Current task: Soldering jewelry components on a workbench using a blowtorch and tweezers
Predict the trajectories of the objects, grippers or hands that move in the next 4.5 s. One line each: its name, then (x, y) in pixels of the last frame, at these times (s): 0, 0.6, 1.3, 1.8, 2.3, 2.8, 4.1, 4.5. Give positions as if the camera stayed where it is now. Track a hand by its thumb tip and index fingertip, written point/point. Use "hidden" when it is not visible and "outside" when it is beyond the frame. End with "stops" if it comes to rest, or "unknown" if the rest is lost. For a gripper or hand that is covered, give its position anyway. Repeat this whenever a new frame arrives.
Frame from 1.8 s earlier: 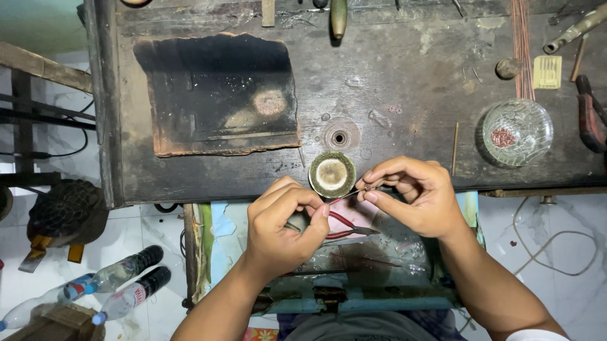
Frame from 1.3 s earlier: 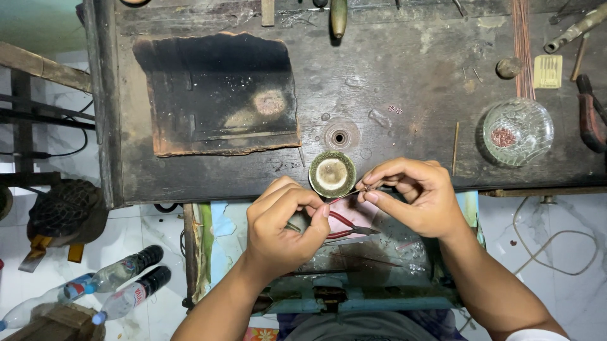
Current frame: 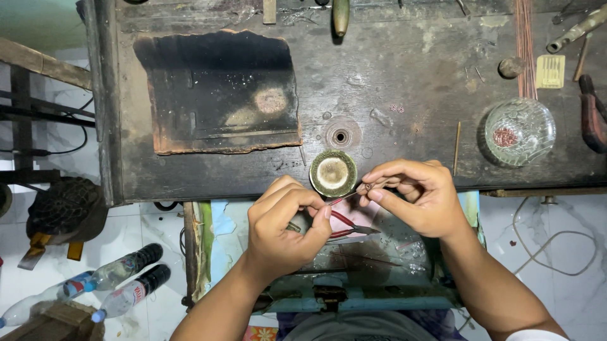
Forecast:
small round flux dish: (333, 173) (333, 173) (333, 173) (333, 173) (333, 173) (333, 173) (371, 117) (437, 12)
thin reddish applicator stick: (340, 198) (340, 197) (341, 199) (326, 176) (314, 184) (314, 184) hidden (432, 12)
tiny copper jewelry piece: (368, 188) (368, 187) (365, 188) (363, 178) (291, 126) hidden (271, 98) (271, 98)
left hand: (329, 201)/(323, 211) (327, 202)/(321, 211) (328, 203)/(324, 212) (310, 184)/(306, 188) (353, 251)/(343, 238) (346, 260)/(336, 246) (365, 272)/(338, 270) (368, 264)/(342, 258)
right hand: (370, 192)/(368, 181) (370, 191)/(367, 182) (364, 193)/(367, 185) (373, 181)/(372, 168) (298, 136)/(297, 121) (266, 108)/(278, 102) (374, 142)/(363, 75) (418, 42)/outside

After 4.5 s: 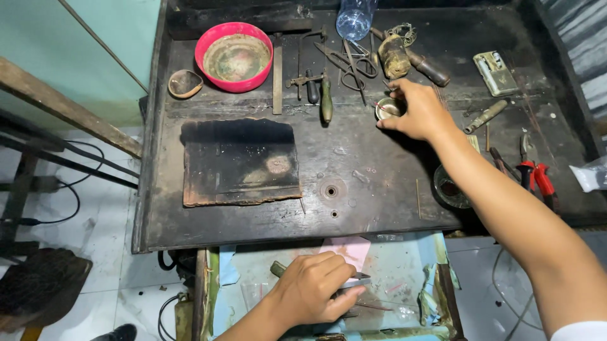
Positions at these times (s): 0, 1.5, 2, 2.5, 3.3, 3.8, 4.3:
light blue workbench drawer: (330, 292) (325, 265) (330, 267) stops
long metal blowtorch: hidden hidden hidden (7, 207) (87, 316) (182, 252) (211, 286)
left hand: (361, 286)/(340, 284) (274, 287)/(256, 274) (121, 171)/(121, 176) (45, 231)/(65, 227) (138, 326)/(157, 321) (242, 295)/(246, 291) (261, 301)/(275, 292)
right hand: (379, 128)/(391, 85) (312, 272)/(319, 275) (317, 275)/(324, 279) (394, 191)/(392, 176) (380, 213)/(377, 205) (350, 277)/(347, 266) (279, 309)/(279, 313)

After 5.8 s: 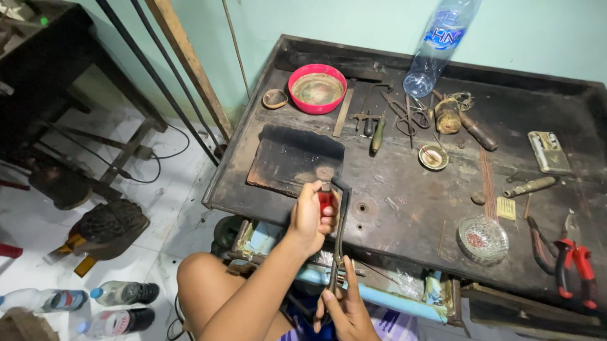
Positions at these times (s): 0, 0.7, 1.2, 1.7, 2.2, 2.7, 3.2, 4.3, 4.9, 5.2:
long metal blowtorch: (340, 242) (331, 233) (307, 218) (307, 211) stops
red lighter: (325, 198) (310, 221) (297, 239) stops
left hand: (320, 179)/(332, 201) (313, 240)/(312, 244) (295, 252)/(293, 238) (297, 252)/(296, 234) (294, 249)/(293, 229) (291, 250)/(291, 232) stops
right hand: (326, 296)/(348, 256) (318, 283)/(339, 243) (282, 312)/(292, 270) (289, 320)/(278, 305) (283, 321)/(286, 313) (283, 325)/(283, 313) (289, 318)/(284, 307) (344, 275)/(342, 273) stops

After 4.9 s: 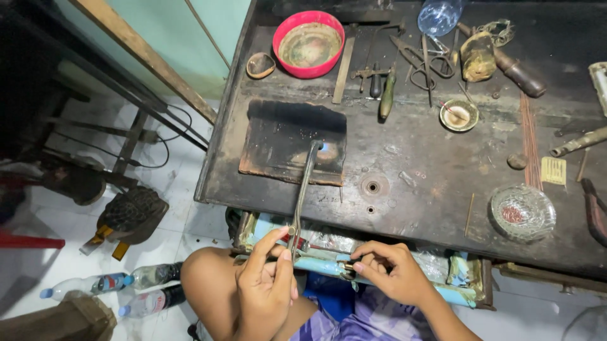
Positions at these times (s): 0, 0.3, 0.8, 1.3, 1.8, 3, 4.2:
right hand: (354, 263)/(353, 261) (354, 263)/(353, 260) (356, 260)/(354, 259) (360, 253)/(358, 256) (362, 249)/(361, 252) (365, 245)/(361, 247) (365, 244)/(362, 247)

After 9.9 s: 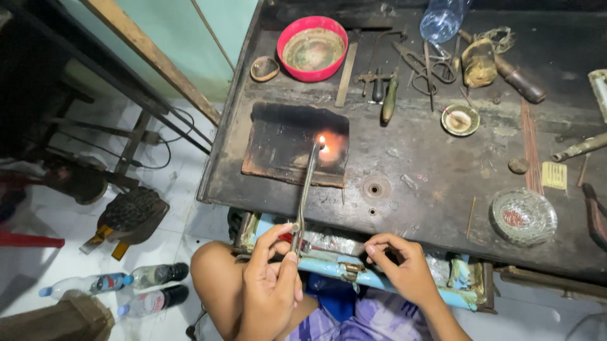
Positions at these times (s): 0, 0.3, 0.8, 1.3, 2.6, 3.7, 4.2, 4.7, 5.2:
left hand: (292, 256)/(290, 228) (292, 256)/(291, 228) (293, 257)/(291, 228) (292, 258)/(291, 229) (290, 260)/(289, 233) (289, 262)/(288, 235) (286, 261)/(285, 232) (278, 251)/(278, 220) (278, 252)/(278, 222)

